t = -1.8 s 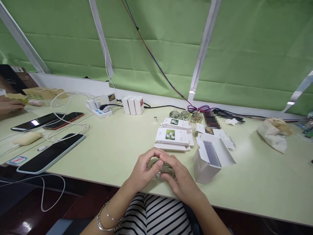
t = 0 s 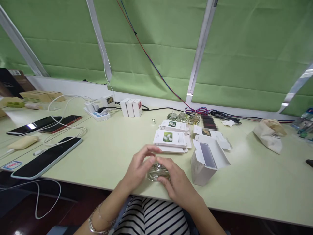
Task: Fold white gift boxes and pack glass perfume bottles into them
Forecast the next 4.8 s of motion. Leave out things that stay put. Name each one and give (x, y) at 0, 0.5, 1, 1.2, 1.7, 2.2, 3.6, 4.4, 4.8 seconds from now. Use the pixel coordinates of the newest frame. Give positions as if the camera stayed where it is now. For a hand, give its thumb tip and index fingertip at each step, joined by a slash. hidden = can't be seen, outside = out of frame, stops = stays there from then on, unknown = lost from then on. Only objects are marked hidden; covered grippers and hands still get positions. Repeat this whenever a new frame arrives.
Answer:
round glass perfume bottle: (158, 172) (158, 170) (158, 171) (158, 171) (157, 171) (158, 171) (158, 172) (158, 169) (154, 179)
small silver bottle cap: (153, 122) (148, 128) (143, 134) (148, 142) (155, 154) (155, 157) (158, 163) (158, 160) (155, 169)
right hand: (162, 176)/(155, 160) (161, 176)/(162, 152) (161, 177)/(159, 154) (161, 177)/(156, 158) (161, 176)/(155, 158) (161, 176)/(156, 158) (166, 177)/(160, 155) (161, 176)/(161, 154) (154, 189)/(155, 176)

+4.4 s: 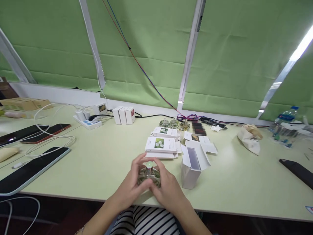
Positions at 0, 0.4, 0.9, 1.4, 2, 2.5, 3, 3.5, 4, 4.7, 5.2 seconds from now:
round glass perfume bottle: (149, 176) (145, 187) (143, 195) (143, 195) (157, 153) (150, 154) hidden hidden hidden hidden hidden
small silver bottle cap: (149, 167) (146, 176) (144, 184) (147, 188) (162, 143) hidden hidden hidden hidden hidden hidden
white gift box with inner liner: (192, 168) (192, 168) (190, 174) (157, 157) (155, 163) (151, 161) (153, 161) (154, 161) stops
left hand: (147, 174)/(147, 155) (171, 148)/(175, 134) (181, 178)/(189, 160) (152, 166)/(149, 139) (152, 169)/(152, 142) (153, 170)/(153, 143) (153, 168)/(151, 146) (152, 167)/(146, 147) (152, 167)/(147, 149) (152, 164)/(144, 151) (151, 164)/(146, 153)
right hand: (152, 183)/(152, 161) (145, 197)/(146, 184) (142, 208)/(145, 192) (140, 208)/(143, 194) (157, 155)/(157, 145) (157, 156)/(154, 155) (163, 162)/(156, 157) (168, 161)/(163, 155) (166, 160)/(163, 154) (166, 160)/(167, 150) (167, 158)/(178, 146)

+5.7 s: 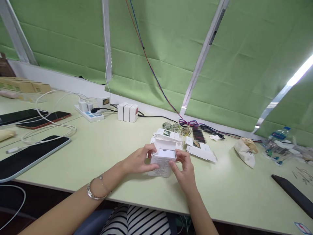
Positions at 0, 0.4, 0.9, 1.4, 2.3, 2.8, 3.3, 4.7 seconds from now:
left hand: (156, 165)/(154, 153) (156, 165)/(155, 154) (155, 161)/(152, 155) (153, 155)/(152, 152) (153, 152)/(151, 153) (153, 155)/(153, 157) (152, 156)/(153, 158) (152, 158)/(153, 158)
right hand: (171, 161)/(175, 156) (172, 162)/(173, 157) (172, 162)/(173, 159) (172, 162)/(173, 156) (173, 162)/(173, 156) (178, 159)/(175, 157) (178, 158)/(174, 154) (168, 166)/(159, 158)

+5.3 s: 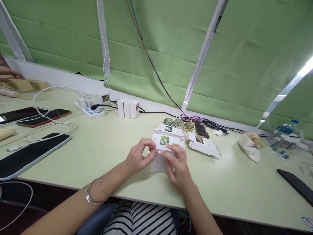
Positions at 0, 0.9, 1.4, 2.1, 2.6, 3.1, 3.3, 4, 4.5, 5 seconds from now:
white gift box with inner liner: (160, 161) (161, 161) (160, 162) (161, 161) (162, 161) (164, 161) (163, 164) (127, 141) (139, 122) (142, 109)
left hand: (154, 149)/(155, 147) (154, 150)/(163, 150) (154, 150)/(163, 150) (153, 152)/(163, 151) (153, 152)/(164, 153) (156, 153)/(162, 153) (154, 153)/(160, 152) (133, 145)/(127, 132) (140, 125)/(141, 115) (147, 112)/(146, 108)
right hand: (169, 160)/(160, 154) (170, 161)/(162, 155) (167, 161)/(157, 153) (175, 157)/(168, 151) (176, 155)/(168, 152) (176, 157)/(176, 146) (176, 167)/(173, 156) (165, 175)/(159, 168) (160, 179)/(155, 178) (158, 178)/(156, 179)

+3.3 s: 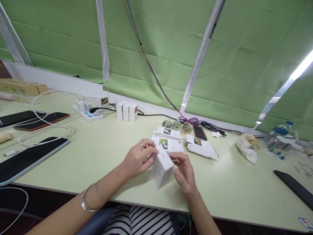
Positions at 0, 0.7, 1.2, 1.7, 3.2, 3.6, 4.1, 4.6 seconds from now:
white gift box with inner liner: (162, 167) (126, 144) (139, 125) (142, 112) stops
white gift box with dark green flower print: (169, 133) (169, 133) (169, 133) (169, 133) (170, 132) (162, 115) (154, 179) (158, 178)
left hand: (153, 157)/(159, 156) (133, 148)/(126, 135) (140, 128)/(140, 119) (146, 116)/(145, 111) (163, 127)/(159, 130) (148, 110)/(149, 110) (135, 172)/(133, 153) (150, 188)/(152, 160)
right hand: (174, 170)/(172, 159) (164, 178)/(158, 172) (159, 182)/(154, 182) (157, 181)/(155, 183) (158, 180)/(155, 184) (168, 171)/(164, 165) (163, 200)/(164, 168) (174, 195)/(174, 166)

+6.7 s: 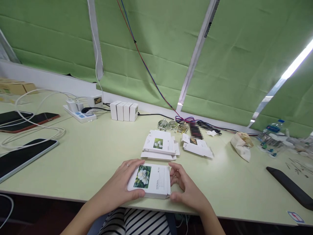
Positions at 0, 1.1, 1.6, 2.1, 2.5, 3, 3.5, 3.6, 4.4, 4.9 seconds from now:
white gift box with dark green flower print: (150, 180) (152, 183) (194, 177) (196, 173) stops
plain white cardboard box liner: (161, 133) (161, 133) (161, 133) (161, 132) (142, 118) (143, 183) (147, 186) (147, 187) (146, 191) (145, 190)
left hand: (143, 189)/(144, 162) (146, 195)/(148, 162) (139, 156)/(140, 154) (154, 128)/(152, 128) (132, 114)/(129, 120) (128, 176)/(125, 172) (136, 206)/(148, 164) (137, 207)/(148, 166) (130, 215)/(146, 173) (132, 207)/(144, 171)
right hand: (170, 198)/(168, 165) (166, 210)/(165, 167) (206, 188)/(206, 162) (176, 179)/(170, 178) (176, 178)/(171, 178) (158, 202)/(159, 173) (156, 204)/(157, 178) (157, 204)/(157, 177) (155, 214)/(158, 173) (154, 227)/(158, 172)

